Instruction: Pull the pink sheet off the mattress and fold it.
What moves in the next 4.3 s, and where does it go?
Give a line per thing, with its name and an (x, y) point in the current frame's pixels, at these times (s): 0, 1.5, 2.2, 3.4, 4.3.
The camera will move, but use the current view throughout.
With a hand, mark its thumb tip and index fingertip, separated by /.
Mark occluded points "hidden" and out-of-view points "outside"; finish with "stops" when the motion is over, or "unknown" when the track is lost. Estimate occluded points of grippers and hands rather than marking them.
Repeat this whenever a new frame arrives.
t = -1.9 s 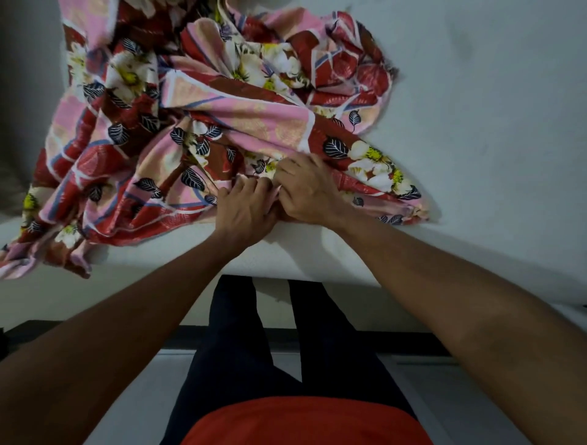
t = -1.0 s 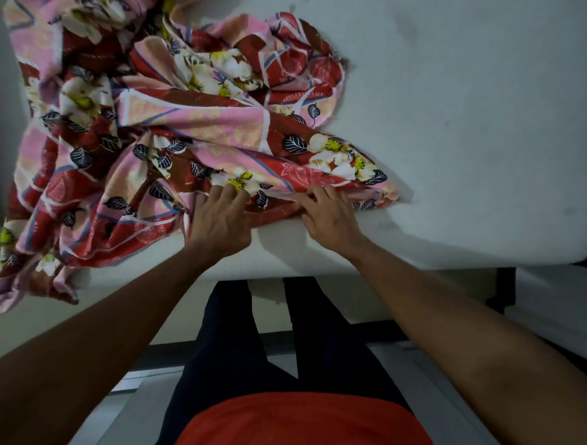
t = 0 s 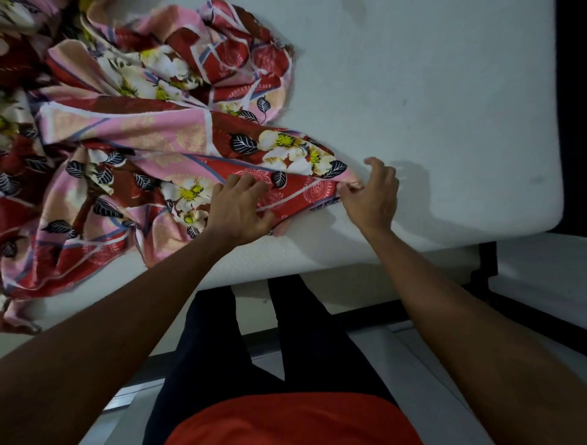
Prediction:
pink floral sheet: (138, 142) (65, 133) outside outside outside
left hand: (270, 210)/(261, 190) (89, 261)/(87, 254) outside outside (24, 333)/(20, 328)
right hand: (343, 187)/(364, 170) (73, 146)/(60, 133) outside outside outside

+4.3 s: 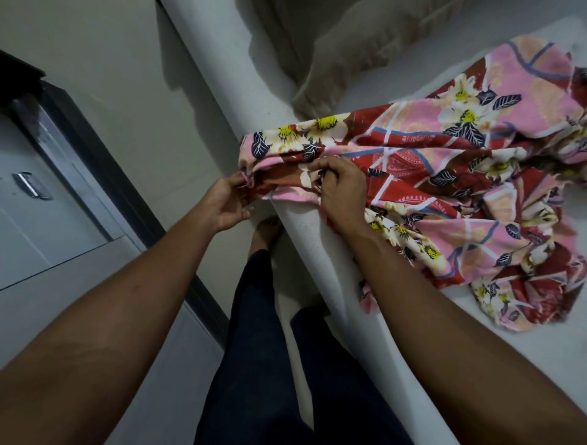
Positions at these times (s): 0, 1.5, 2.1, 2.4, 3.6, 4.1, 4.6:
pink floral sheet: (449, 179) (579, 270) (574, 271) (582, 270) outside outside outside
left hand: (250, 179)/(255, 175) (289, 188)/(297, 195) (314, 248)/(305, 225) (322, 238)/(332, 229) (431, 229)/(433, 229) (479, 176)/(490, 165) outside
right hand: (330, 172)/(309, 165) (293, 214)/(289, 208) (310, 190)/(321, 197) (317, 184)/(314, 176) outside (471, 146)/(486, 115) (518, 229)/outside

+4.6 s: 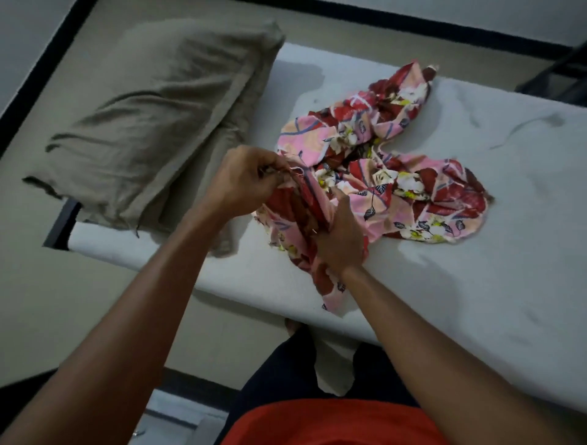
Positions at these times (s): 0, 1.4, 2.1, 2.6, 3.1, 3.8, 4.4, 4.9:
pink floral sheet: (367, 179) (362, 98) (310, 141) outside hidden hidden hidden hidden
left hand: (285, 178)/(291, 169) outside (241, 32)/(248, 20) unknown
right hand: (314, 225)/(334, 191) outside (535, 224)/(542, 201) unknown

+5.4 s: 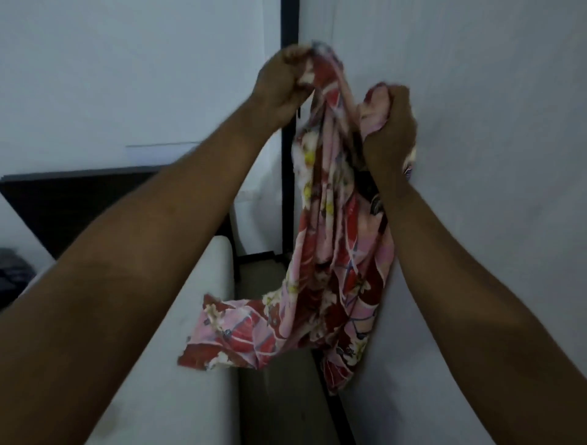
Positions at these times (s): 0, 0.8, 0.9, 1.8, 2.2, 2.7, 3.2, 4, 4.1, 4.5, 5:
pink floral sheet: (326, 248) (255, 307) (265, 307) (279, 271) (244, 282) (250, 317) (258, 316) (255, 379) (255, 369) (250, 358) (186, 198)
left hand: (312, 66)/(317, 65) (258, 200)/(271, 193) (273, 200)/(284, 195) (149, 163)/(154, 159) (108, 183)/(117, 178) (155, 248)/(153, 243) (211, 310)/(227, 329) (211, 364)/(204, 368) (215, 371)/(180, 352) (201, 356)/(206, 353) (96, 163)/(106, 156)
right hand: (374, 107)/(375, 106) (259, 244)/(252, 248) (290, 225)/(287, 226) (386, 180)/(376, 169) (363, 197)/(355, 187) (332, 245)/(332, 243) (298, 305)/(292, 318) (300, 334)/(300, 310) (307, 345)/(292, 320) (298, 304)/(298, 302) (223, 132)/(218, 128)

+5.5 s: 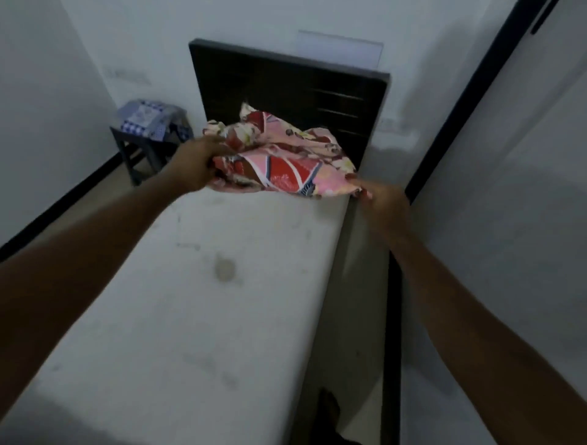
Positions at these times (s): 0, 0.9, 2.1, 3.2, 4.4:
pink floral sheet: (280, 161) (252, 262) (262, 246) (230, 245) (253, 238)
left hand: (223, 172)/(231, 156) (219, 224)/(220, 222) (257, 243)/(253, 242) (196, 296)/(211, 262) (252, 211)/(243, 205)
right hand: (359, 193)/(351, 183) (299, 231)/(301, 230) (293, 261)/(300, 261) (232, 286)/(231, 264) (275, 232)/(277, 240)

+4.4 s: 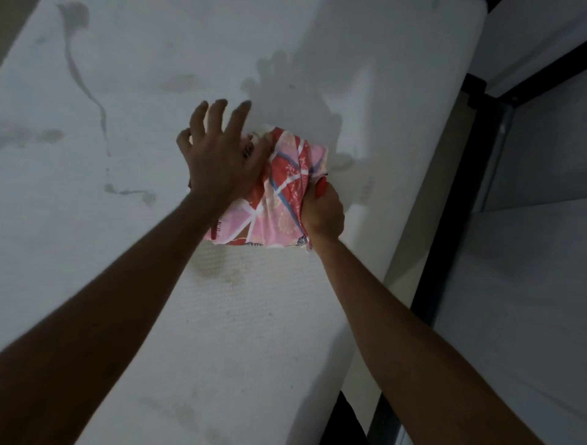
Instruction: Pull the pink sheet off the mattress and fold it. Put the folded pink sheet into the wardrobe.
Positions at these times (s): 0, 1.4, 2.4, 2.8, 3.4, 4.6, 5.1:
pink floral sheet: (266, 191) (324, 252) outside hidden hidden hidden hidden
left hand: (268, 135)/(247, 108) (301, 280)/(301, 250) outside unknown
right hand: (314, 176)/(314, 187) (362, 286)/(358, 262) unknown

